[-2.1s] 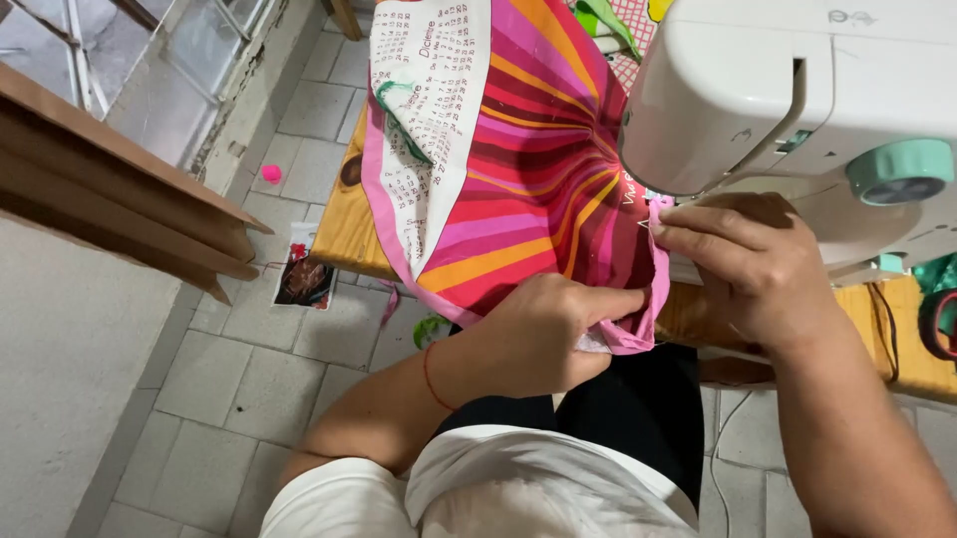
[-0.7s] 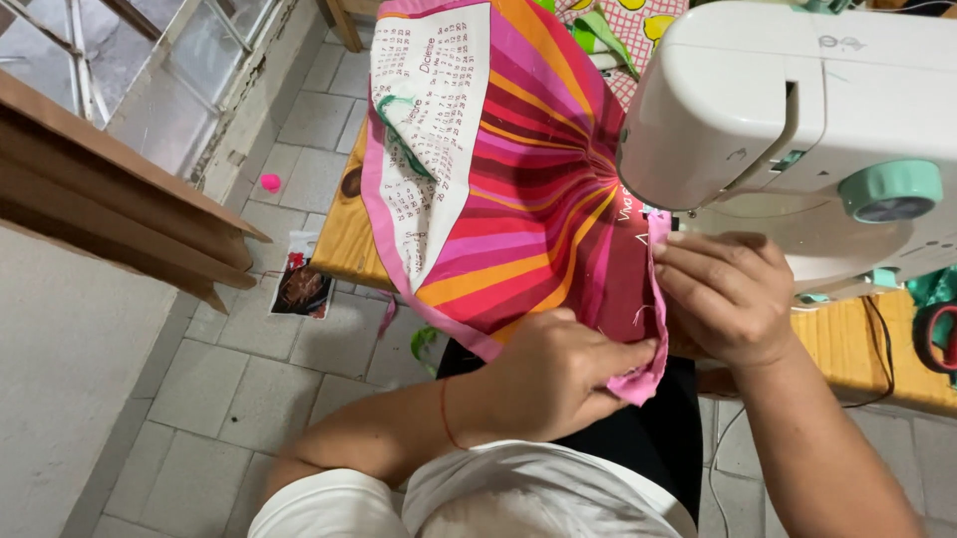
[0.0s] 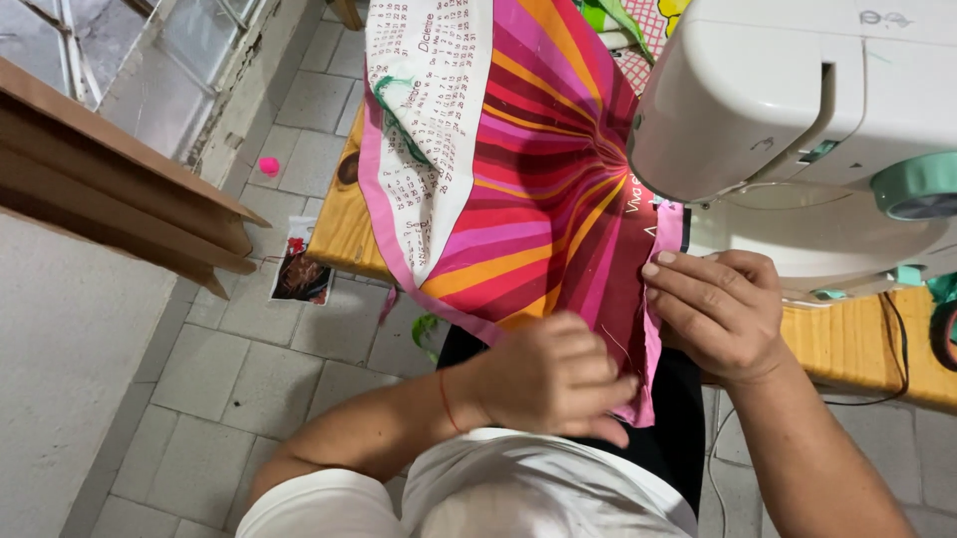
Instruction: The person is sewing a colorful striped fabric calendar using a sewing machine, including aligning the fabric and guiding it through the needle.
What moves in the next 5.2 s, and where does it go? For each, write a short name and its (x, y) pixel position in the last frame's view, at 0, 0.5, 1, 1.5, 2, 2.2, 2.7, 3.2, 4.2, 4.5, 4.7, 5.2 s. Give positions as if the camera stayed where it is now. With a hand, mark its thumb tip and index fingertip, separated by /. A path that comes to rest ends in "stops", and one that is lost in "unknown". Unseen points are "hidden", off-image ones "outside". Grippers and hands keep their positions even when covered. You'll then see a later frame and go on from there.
striped fabric calendar with pink trim: (516, 187) (510, 159) (509, 147) (508, 139) (507, 137) (505, 135) (508, 134) (508, 133) (508, 138) (509, 137) (507, 139) (513, 192)
left hand: (630, 447)/(627, 387) (584, 308)/(656, 238) (582, 302)/(659, 221) (566, 296)/(657, 220) (575, 291)/(659, 213) (572, 300)/(663, 218) (581, 297)/(658, 215) (581, 301)/(665, 218) (587, 313)/(666, 219) (582, 307)/(672, 219) (583, 308)/(667, 219) (670, 435)/(638, 340)
right hand: (652, 297)/(652, 304) (646, 293)/(645, 300) (645, 299)/(641, 296) (651, 296)/(647, 299) (653, 293)/(648, 291) (654, 292)/(647, 287) (656, 281)/(648, 281) (658, 274)/(649, 277) (666, 261)/(653, 268) (663, 263)/(651, 266) (663, 267)/(648, 268) (666, 286)/(659, 280)

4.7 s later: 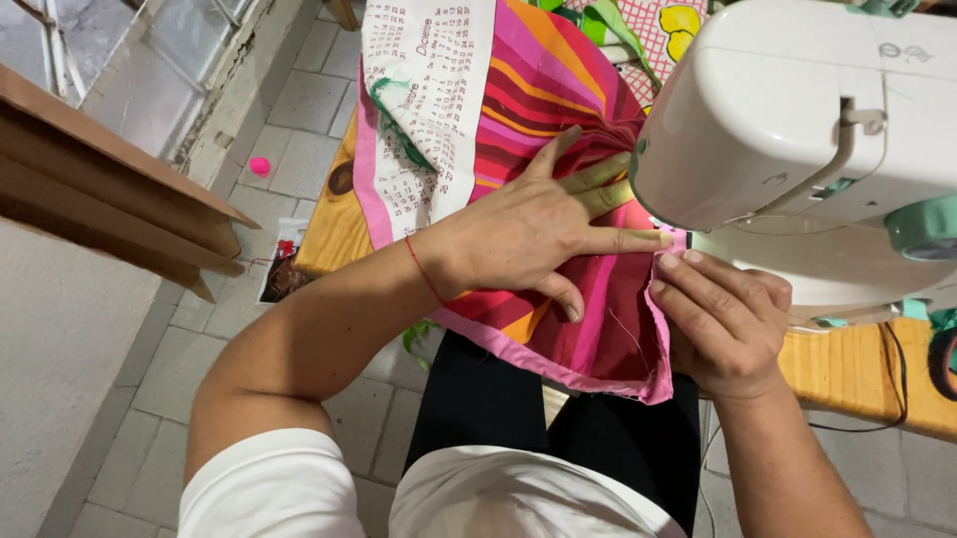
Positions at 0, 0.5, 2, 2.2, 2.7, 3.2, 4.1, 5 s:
striped fabric calendar with pink trim: (508, 152) (514, 208) (524, 218) (525, 217) (526, 214) (511, 167) (506, 154) (502, 151)
left hand: (583, 327)/(672, 240) (673, 466)/(641, 365) (657, 417)/(660, 419) (651, 416)/(662, 418) (668, 431)/(657, 422) (630, 234)/(645, 211) (630, 143)/(655, 132) (632, 125)/(655, 140)
right hand: (667, 289)/(651, 290) (670, 309)/(662, 303) (676, 394)/(649, 386) (670, 391)/(646, 389) (663, 395)/(650, 392) (641, 387)/(628, 381) (634, 370)/(623, 372) (633, 348)/(623, 356)

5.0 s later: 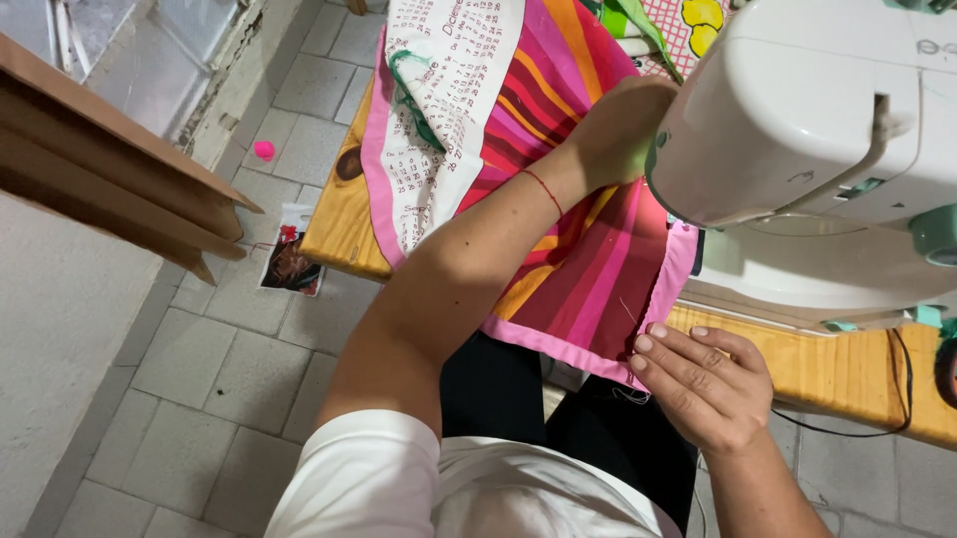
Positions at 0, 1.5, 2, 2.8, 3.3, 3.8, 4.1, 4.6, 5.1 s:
striped fabric calendar with pink trim: (516, 146) (516, 134) (518, 129) (521, 124) (521, 118) (522, 116) stops
left hand: (649, 124)/(672, 140) (662, 120)/(666, 139) (663, 124)/(665, 135) (669, 113)/(651, 111) (688, 99)/(650, 107) (684, 98)/(653, 100) (668, 97)/(659, 110) stops
right hand: (643, 353)/(632, 362) (667, 328)/(650, 333) (667, 322)/(652, 327) (682, 309)/(655, 315) (680, 298)/(656, 307) (686, 297)/(660, 299) (693, 289)/(663, 297) (693, 272)/(669, 283) (688, 277)/(677, 275)

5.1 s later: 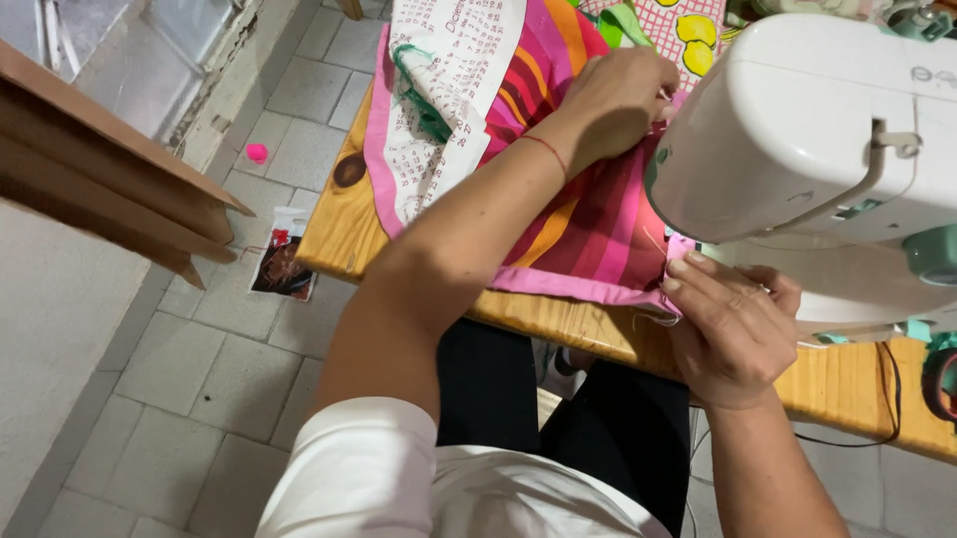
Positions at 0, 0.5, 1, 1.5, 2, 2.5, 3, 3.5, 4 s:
striped fabric calendar with pink trim: (516, 120) (527, 161) (532, 167) (531, 164) stops
left hand: (664, 107)/(648, 120) (639, 297)/(665, 287) (658, 309)/(666, 309) (669, 302)/(685, 297) (659, 299)/(670, 302) (653, 297)/(663, 299) (658, 299)/(670, 297) (648, 296)/(670, 299) (665, 297)/(679, 289)
right hand: (679, 289)/(669, 287) (668, 299)/(670, 312) (692, 305)/(683, 310) (690, 299)/(680, 318) (698, 300)/(681, 315) (695, 301)/(682, 315) (695, 303)/(679, 316) (682, 299)/(677, 316) (672, 308)/(671, 326)

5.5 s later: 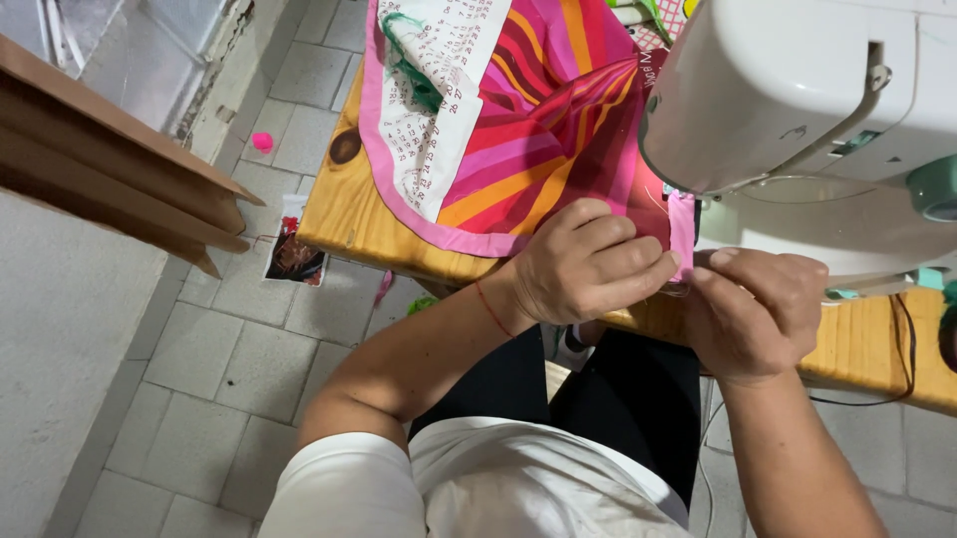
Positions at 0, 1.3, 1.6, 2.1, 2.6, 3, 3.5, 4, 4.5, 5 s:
striped fabric calendar with pink trim: (523, 123) (514, 107) (514, 103) (513, 100) (513, 96) (512, 95) (513, 90) (513, 84) stops
left hand: (663, 250)/(670, 258) (653, 104)/(659, 113) (641, 100)/(648, 120) (642, 90)/(652, 112) (646, 88)/(649, 113) (644, 86)/(642, 110) (644, 98)/(641, 101) (650, 104)/(648, 105) (647, 90)/(660, 106) (652, 81)/(643, 89)
right hand: (687, 261)/(699, 277) (660, 251)/(653, 264) (663, 250)/(651, 260) (672, 240)/(655, 249) (675, 233)/(658, 239) (676, 232)/(654, 235) (653, 241)/(658, 229) (646, 250)/(663, 217) (641, 242)/(663, 204) (638, 243)/(663, 198)

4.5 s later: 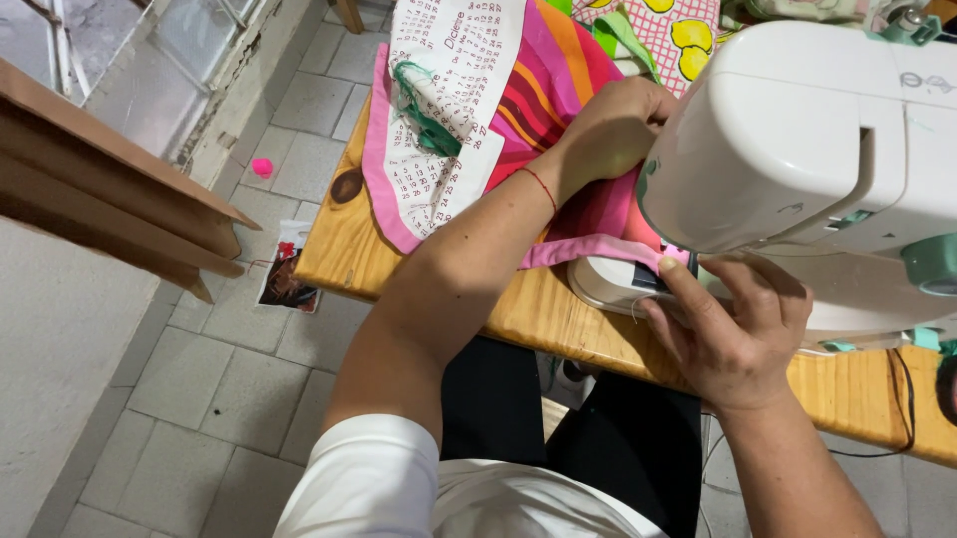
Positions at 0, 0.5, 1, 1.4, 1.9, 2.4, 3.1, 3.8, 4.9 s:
left hand: (647, 147)/(660, 163) (651, 137)/(643, 145) (608, 202)/(625, 186) (629, 278)/(656, 254) (628, 288)/(666, 257) (624, 306)/(660, 257) (619, 319)/(653, 251) (626, 342)/(649, 244) (628, 336)/(642, 238)
right hand: (644, 295)/(665, 259) (640, 296)/(665, 254) (632, 308)/(663, 254) (637, 312)/(667, 261) (655, 306)/(679, 264) (644, 312)/(679, 265) (638, 318)/(680, 260) (678, 353)/(715, 305) (801, 362)/(934, 335)

